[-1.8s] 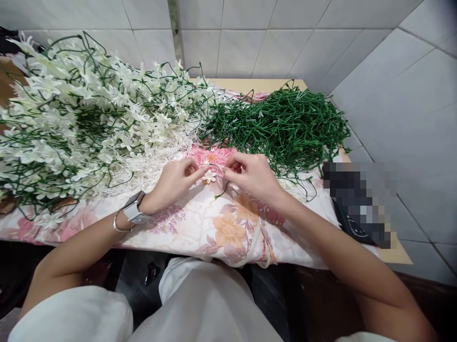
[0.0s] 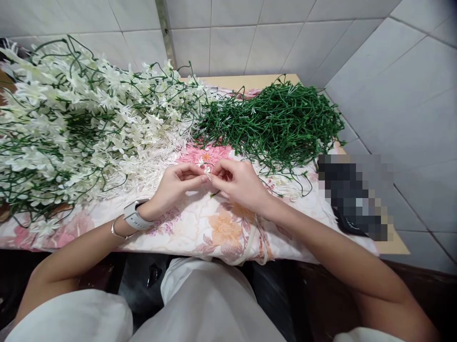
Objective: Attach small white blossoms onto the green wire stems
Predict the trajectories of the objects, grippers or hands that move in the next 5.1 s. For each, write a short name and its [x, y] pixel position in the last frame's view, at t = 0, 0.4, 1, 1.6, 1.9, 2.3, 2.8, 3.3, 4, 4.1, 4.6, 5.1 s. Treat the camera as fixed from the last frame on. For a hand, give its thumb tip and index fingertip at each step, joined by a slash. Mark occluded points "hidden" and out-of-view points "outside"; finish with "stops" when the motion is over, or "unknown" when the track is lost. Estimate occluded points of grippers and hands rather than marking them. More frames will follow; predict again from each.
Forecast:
small white blossom: [209, 177] [210, 174] [211, 181] [210, 173] [207, 175] [207, 180] [198, 168] [207, 182] [208, 187] [208, 187] [209, 190] [209, 191]
left hand: [209, 179]/[204, 176] [202, 173]/[207, 169] [208, 184]/[211, 177] [204, 168]/[218, 178] [207, 174]/[213, 183] [209, 180]/[209, 191] [200, 169]/[192, 184] [207, 182]/[197, 192] [210, 186]/[206, 194] [208, 184]/[204, 193] [208, 189]/[206, 195] [209, 189]/[209, 194]
right hand: [213, 178]/[215, 182] [212, 170]/[215, 173] [210, 181]/[214, 183] [219, 170]/[219, 177] [212, 180]/[208, 179] [211, 177]/[209, 177] [213, 190]/[215, 193] [214, 179]/[211, 181] [213, 186]/[214, 190] [213, 185]/[213, 190] [214, 186]/[214, 193] [212, 187]/[213, 196]

